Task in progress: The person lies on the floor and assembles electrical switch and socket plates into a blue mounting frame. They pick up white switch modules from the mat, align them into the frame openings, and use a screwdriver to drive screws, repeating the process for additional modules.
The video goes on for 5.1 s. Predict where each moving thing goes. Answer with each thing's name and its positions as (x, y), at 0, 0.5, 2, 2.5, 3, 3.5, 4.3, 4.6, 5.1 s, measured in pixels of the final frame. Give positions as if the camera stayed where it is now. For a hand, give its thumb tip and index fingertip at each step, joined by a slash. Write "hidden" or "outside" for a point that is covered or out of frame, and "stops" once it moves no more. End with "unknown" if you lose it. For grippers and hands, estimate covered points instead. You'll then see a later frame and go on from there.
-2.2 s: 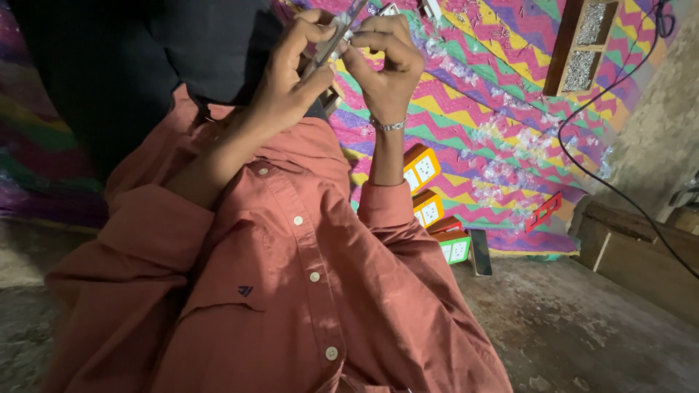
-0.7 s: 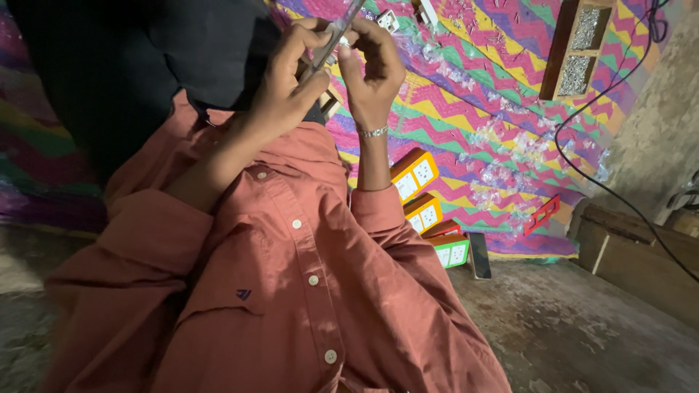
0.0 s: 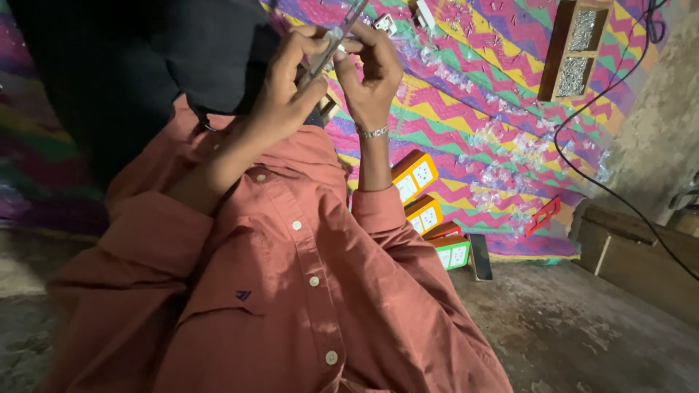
blue switchboard mounting plate: (336, 40) (323, 44) (304, 44) (346, 45) (341, 55) (341, 57) (335, 65) stops
white socket module: (424, 14) (424, 14) (424, 16) (453, 14) (370, 53) (364, 43) (363, 55) (364, 55) (361, 48)
left hand: (324, 80)/(322, 54) (317, 75)/(316, 47) (322, 88)/(299, 10) (333, 98)/(339, 45) (330, 97)/(340, 51) (329, 102)/(341, 55) (316, 100)/(336, 43) (325, 99)/(337, 44) (327, 103)/(335, 54)
right hand: (353, 48)/(354, 31) (333, 50)/(344, 22) outside/(434, 9) (453, 26)/(447, 25) (380, 76)/(375, 83) (393, 83)/(389, 109) (373, 111)/(380, 108) (373, 110)/(380, 107) (401, 87)/(401, 87)

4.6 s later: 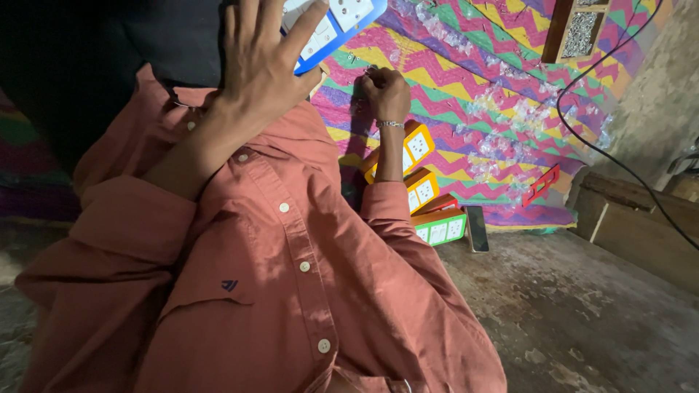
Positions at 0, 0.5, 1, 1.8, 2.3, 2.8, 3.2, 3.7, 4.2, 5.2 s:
blue switchboard mounting plate: (321, 24) (323, 23) (326, 22) (329, 22) (330, 22) (330, 23) (329, 22) (328, 23) (330, 20) (296, 38)
white socket module: (352, 11) (348, 4) (353, 4) (353, 6) (355, 9) (352, 9) (351, 8) (356, 9) outside outside
left hand: (312, 65)/outside (314, 70)/(320, 12) (314, 72)/(325, 19) (321, 73)/(329, 20) (320, 75)/(329, 21) (320, 72)/(330, 19) (320, 75)/(330, 19) (321, 75)/(329, 19) (323, 68)/outside (283, 31)/(322, 15)
right hand: (366, 76)/(373, 73) (394, 49)/(395, 49) (362, 2)/outside (361, 4)/outside outside outside (357, 7)/outside outside outside (367, 59)/(372, 56)

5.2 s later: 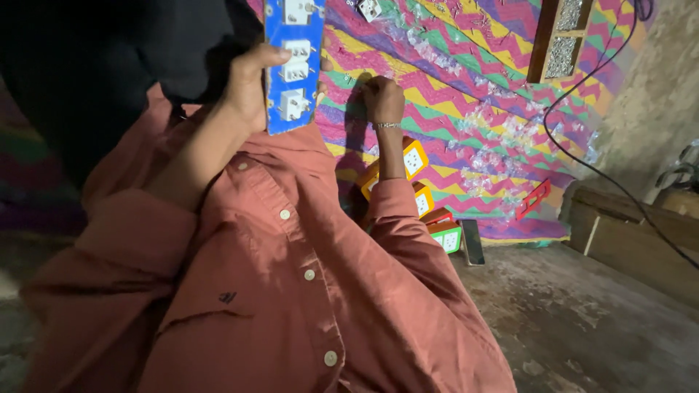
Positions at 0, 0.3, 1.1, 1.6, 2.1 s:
blue switchboard mounting plate: (294, 62) (302, 58) (308, 51) (308, 54) (308, 57)
white socket module: (297, 10) (304, 8) (312, 10) (316, 15) (314, 15)
left hand: (281, 56)/(318, 42) (298, 51)/(323, 34) (302, 54)/(328, 38) stops
right hand: (361, 81)/(366, 78) (361, 75)/(367, 75) (370, 48)/(371, 40) (339, 21)/(337, 16) (333, 27)/(341, 23)

